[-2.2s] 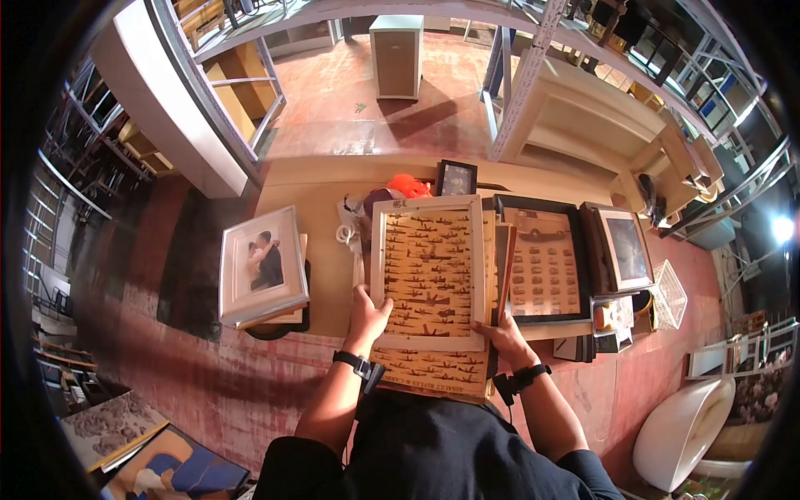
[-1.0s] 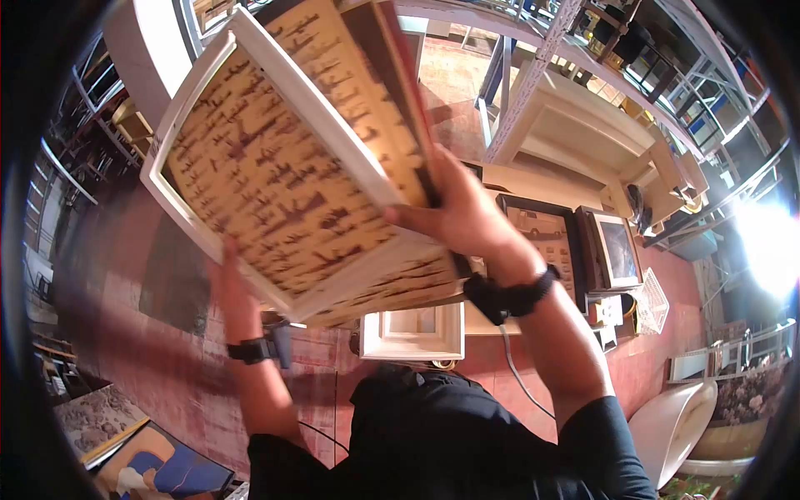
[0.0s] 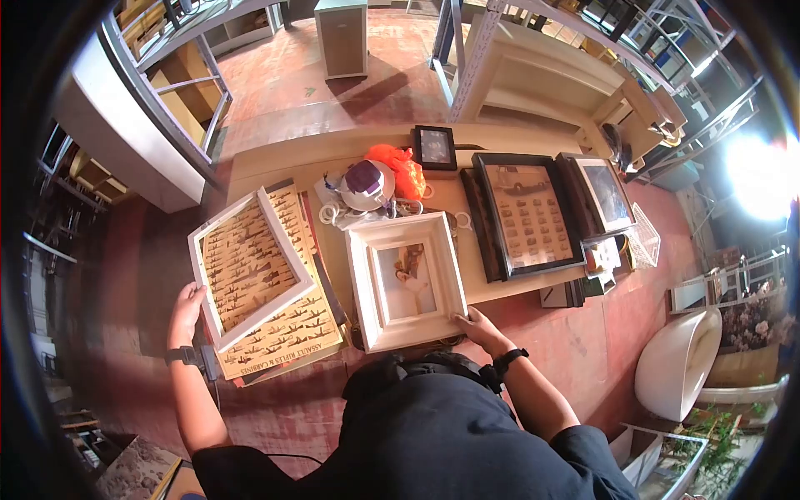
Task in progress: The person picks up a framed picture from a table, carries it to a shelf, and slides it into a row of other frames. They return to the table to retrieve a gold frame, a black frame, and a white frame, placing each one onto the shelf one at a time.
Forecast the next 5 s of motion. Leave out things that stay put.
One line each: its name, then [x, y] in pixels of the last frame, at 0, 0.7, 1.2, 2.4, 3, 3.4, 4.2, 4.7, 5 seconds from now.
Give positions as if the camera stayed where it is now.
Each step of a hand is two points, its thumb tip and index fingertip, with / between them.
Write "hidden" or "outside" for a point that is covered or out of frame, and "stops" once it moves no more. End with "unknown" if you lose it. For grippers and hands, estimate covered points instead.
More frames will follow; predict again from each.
deep white picture frame: [406, 280] [428, 283] [524, 244] [540, 234] stops
ornate gold frame: hidden [362, 293] [362, 293] [438, 284] [433, 293] [438, 304] [441, 472] outside outside
left hand: [203, 286]/[203, 283] [319, 333]/[317, 314] [383, 369]/[367, 362] [393, 338]/[394, 336] [383, 346]/[389, 348] [391, 349]/[400, 345] unknown
right hand: [451, 315]/[452, 312] [485, 306]/[488, 298] [565, 282]/[560, 282] [508, 306]/[494, 308] [493, 319]/[479, 316] [485, 372]/[482, 348] outside outside outside

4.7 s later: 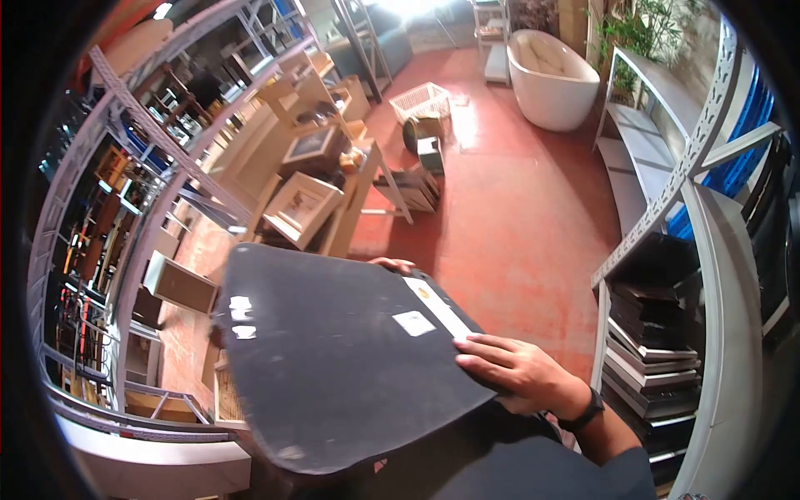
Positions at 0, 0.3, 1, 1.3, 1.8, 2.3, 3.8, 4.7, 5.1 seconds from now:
ornate gold frame: [344, 356] [450, 345] [513, 267] [556, 248] [702, 234] [773, 338] hidden hidden hidden
right hand: [495, 387]/[459, 359] [561, 403]/[553, 375] [587, 385]/[589, 355] [602, 390]/[618, 348] [679, 368]/[706, 362] [759, 412]/[758, 414] [757, 359]/[778, 360] unknown

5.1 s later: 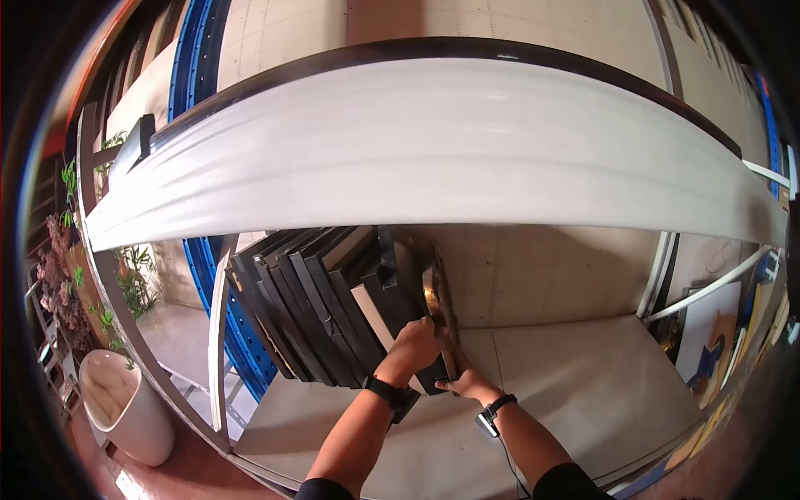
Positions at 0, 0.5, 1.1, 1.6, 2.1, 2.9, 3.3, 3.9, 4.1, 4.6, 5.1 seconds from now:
left hand: [446, 328]/[429, 333] [427, 336]/[422, 330] [422, 346]/[413, 332] [331, 436]/[325, 429] outside unknown
right hand: [436, 386]/[451, 341] [435, 383]/[449, 343] [433, 382]/[447, 346] [434, 382]/[445, 346] [436, 383]/[451, 371] [355, 466]/[365, 433] outside outside unknown

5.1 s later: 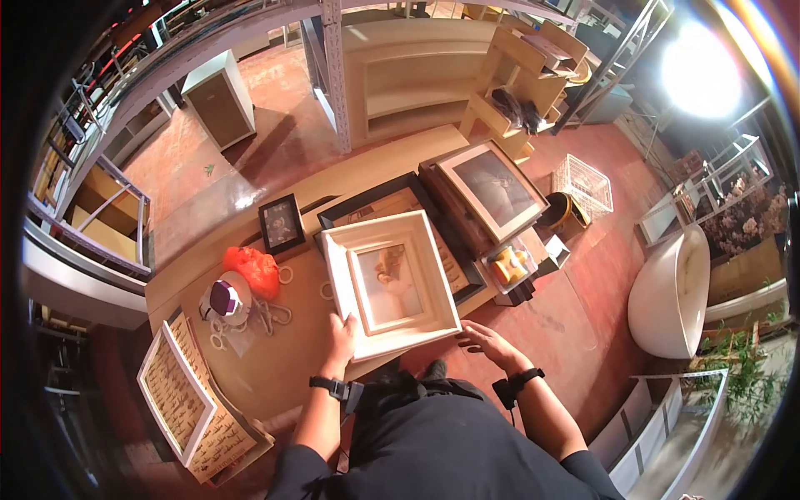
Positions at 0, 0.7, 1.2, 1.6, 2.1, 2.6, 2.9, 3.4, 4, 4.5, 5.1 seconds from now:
deep white picture frame: [389, 282] [299, 369] [305, 364] [307, 363] [319, 359] [319, 359] [319, 359] [319, 359] hidden hidden hidden
black frame with car poster: [394, 206] [400, 258] [397, 257] [401, 263] [407, 267] [447, 277] [483, 313] [561, 385] outside hidden hidden
left hand: [351, 314]/[346, 321] [283, 412]/[276, 409] [293, 400]/[284, 403] [280, 391]/[269, 390] [363, 328]/[362, 319] [403, 317]/[391, 300] [459, 329]/[452, 308] [525, 366]/[527, 355] outside outside unknown
right hand: [467, 329]/[459, 323] [481, 289]/[481, 284] [469, 280]/[475, 274] [471, 293]/[471, 281] [484, 316]/[477, 301] [526, 337]/[527, 317] [547, 347]/[551, 336] [566, 441]/[574, 438] outside unknown

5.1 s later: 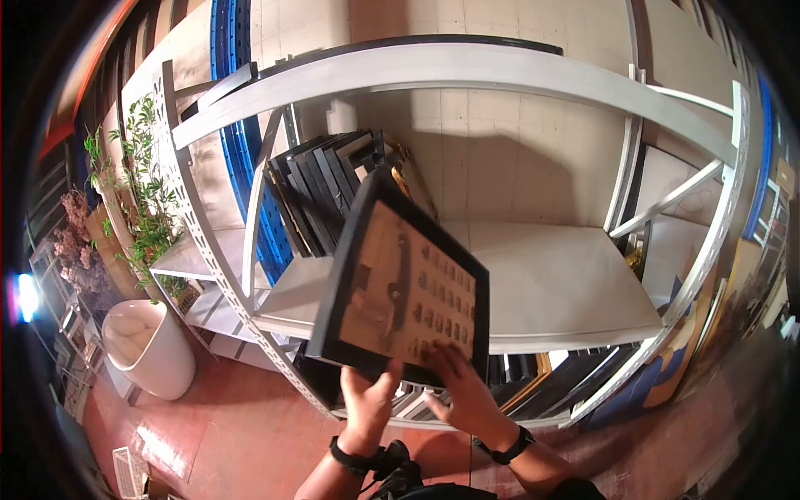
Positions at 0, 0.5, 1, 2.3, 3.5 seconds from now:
black frame with car poster: [410, 287] [459, 184] [446, 177] [423, 189] [427, 198]
left hand: [397, 363]/[381, 343] [411, 280]/[410, 246] [316, 318]/[312, 302] [318, 319]/[313, 302] [341, 352]/[331, 328]
right hand: [427, 402]/[429, 357] [441, 259]/[450, 244] [436, 225]/[444, 214] [430, 250]/[436, 236] [445, 288]/[451, 267]

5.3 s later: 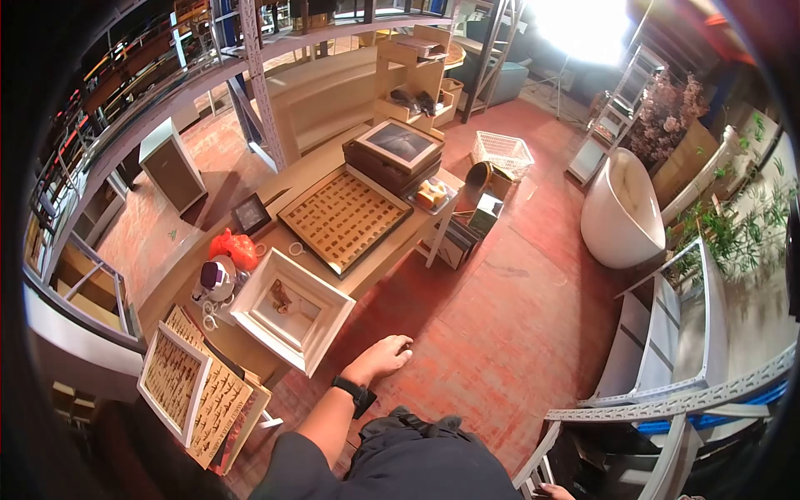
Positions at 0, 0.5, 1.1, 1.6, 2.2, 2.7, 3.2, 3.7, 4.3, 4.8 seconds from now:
black frame with sepia print: hidden hidden [455, 231] [455, 231] [455, 231] [455, 231] [455, 231] [455, 227] [461, 222] [501, 231]
black frame with white panel: hidden hidden hidden [455, 223] [455, 223] [455, 223] [449, 220] [454, 214] [461, 211] [473, 210]
left hand: [410, 355]/[411, 342] [395, 299]/[393, 290] [452, 251]/[447, 246] [499, 206]/[496, 207] [505, 206]/[501, 211] [487, 221]/[478, 228] [469, 226]/[458, 236] [472, 221]/[460, 227] [476, 214]/[470, 219] [482, 215]/[476, 219]
right hand: [545, 484]/[544, 481] [554, 386]/[553, 385] [541, 343]/[539, 346] [550, 284]/[550, 287] [543, 249]/[541, 253] [509, 224]/[506, 222] [475, 232]/[473, 225] [472, 223]/[470, 218] [483, 214]/[479, 208] [520, 224]/[517, 220]

